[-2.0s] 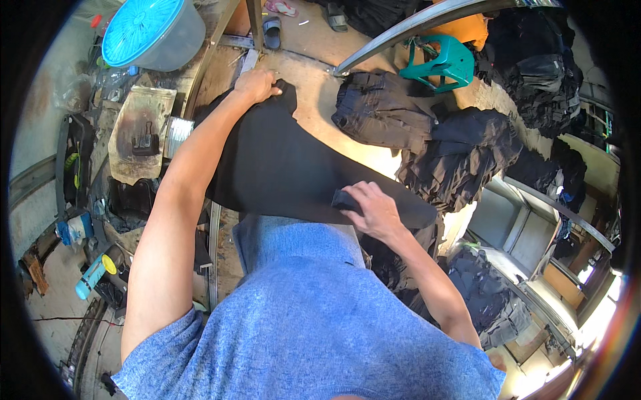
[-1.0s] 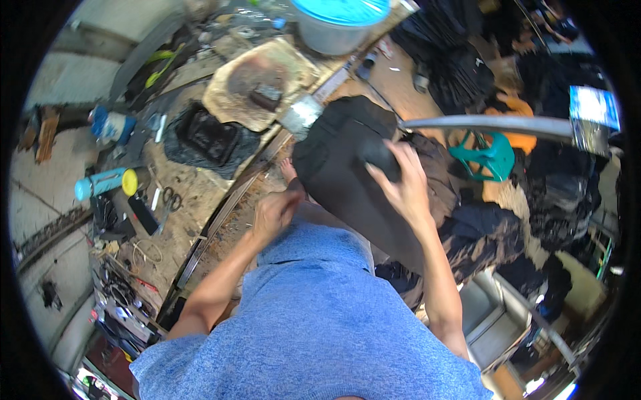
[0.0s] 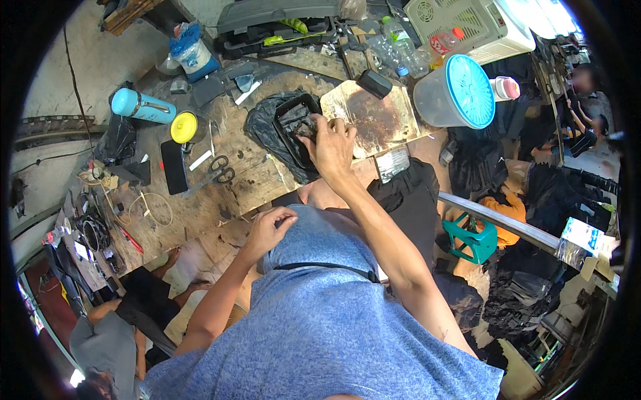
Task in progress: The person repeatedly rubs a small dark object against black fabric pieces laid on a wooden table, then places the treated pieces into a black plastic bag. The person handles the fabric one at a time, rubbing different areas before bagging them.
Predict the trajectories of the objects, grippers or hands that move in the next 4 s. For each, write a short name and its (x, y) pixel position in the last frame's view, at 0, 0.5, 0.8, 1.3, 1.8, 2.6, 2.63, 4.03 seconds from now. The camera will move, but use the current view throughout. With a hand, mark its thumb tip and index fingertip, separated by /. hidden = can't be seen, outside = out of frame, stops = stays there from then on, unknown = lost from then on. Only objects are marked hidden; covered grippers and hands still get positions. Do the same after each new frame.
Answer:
brown pad with binder clip: (309, 128) (367, 118) (453, 201) (396, 228) (391, 243) (432, 249) (421, 256) (413, 287)
left hand: (294, 220)/(293, 215) (364, 237)/(365, 228) (395, 200)/(408, 191) (391, 195)/(408, 187) (392, 192)/(407, 185) (394, 194)/(407, 183) (393, 195)/(406, 182) (286, 247)/(281, 235)
right hand: (301, 138)/(313, 116) (359, 119)/(377, 112) (447, 201)/(447, 200) (384, 229)/(395, 224) (381, 245)/(391, 239) (422, 243)/(432, 244) (413, 249)/(423, 249) (409, 291)/(415, 282)

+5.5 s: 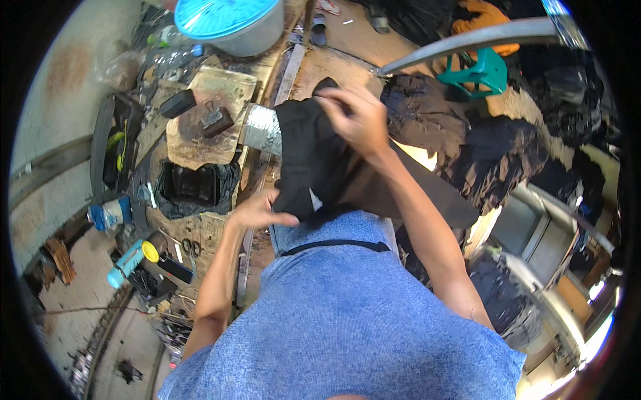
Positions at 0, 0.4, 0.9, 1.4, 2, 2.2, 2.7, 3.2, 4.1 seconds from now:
black trousers: (335, 170) (343, 161) (334, 157) (409, 182) (445, 103) (425, 115) stops
black trousers: hidden hidden hidden (389, 266) (389, 266) (389, 266) (378, 262) (455, 271) (393, 176)
left hand: (292, 220)/(292, 205) (277, 106)/(289, 108) (326, 144)/(328, 129) (479, 203)/(476, 196) (495, 134)/(483, 127) (431, 108)/(422, 102) (412, 220)/(430, 213) (419, 273)/(438, 255) (353, 197)/(343, 185)
right hand: (324, 105)/(328, 95) (449, 224)/(437, 221) (449, 215)/(440, 212) (523, 310)/(529, 291) (484, 286)/(487, 277) (420, 254)/(417, 253) (371, 265)/(372, 263) (447, 278)/(448, 284) (340, 93)/(346, 94)

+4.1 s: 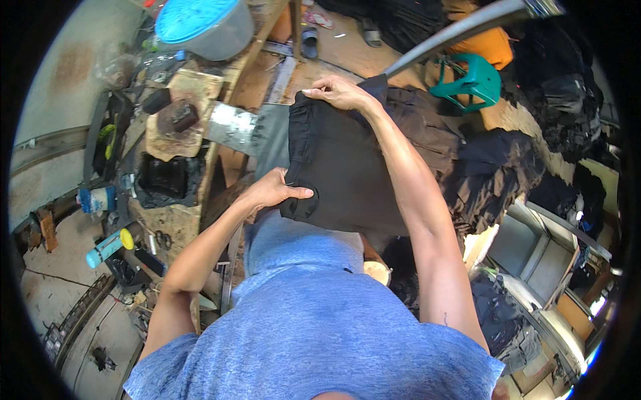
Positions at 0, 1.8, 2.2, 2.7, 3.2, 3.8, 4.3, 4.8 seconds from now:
black rectangular block: (156, 101) hidden (147, 93) (307, 116) (302, 128) (296, 151) (281, 171) (286, 209)
black trousers: (346, 170) (280, 127) (315, 147) (287, 153) (286, 161) (288, 151) (312, 142) (306, 155)
left hand: (312, 196)/(307, 186) (289, 181)/(277, 149) (307, 128)/(298, 114) (332, 96)/(326, 91) (337, 92)/(331, 87) stops
right hand: (305, 93)/(315, 96) (162, 117)/(157, 96) (155, 115)/(165, 84) (299, 130)/(309, 106) (287, 146)/(296, 123) (283, 143)/(299, 122) (277, 168)/(288, 142) (290, 215)/(293, 189)

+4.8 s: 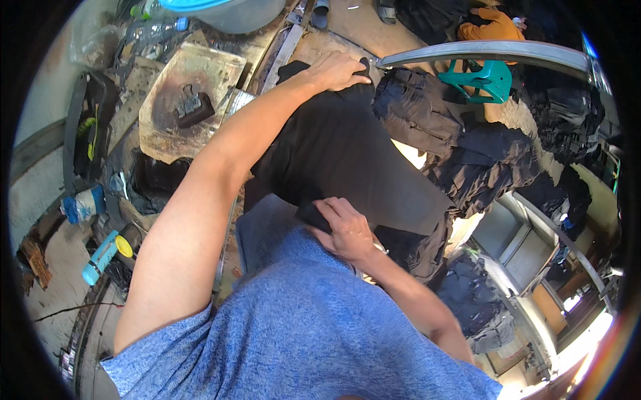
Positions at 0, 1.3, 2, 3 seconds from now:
black rectangular block: (314, 215) (334, 209) (374, 149) (373, 199)
left hand: (369, 82)/(358, 72) (361, 77)/(348, 69) (357, 83)/(345, 77) (352, 82)/(341, 73)
right hand: (318, 222)/(323, 195) (336, 223)/(342, 197) (364, 165)/(381, 145) (368, 205)/(382, 184)

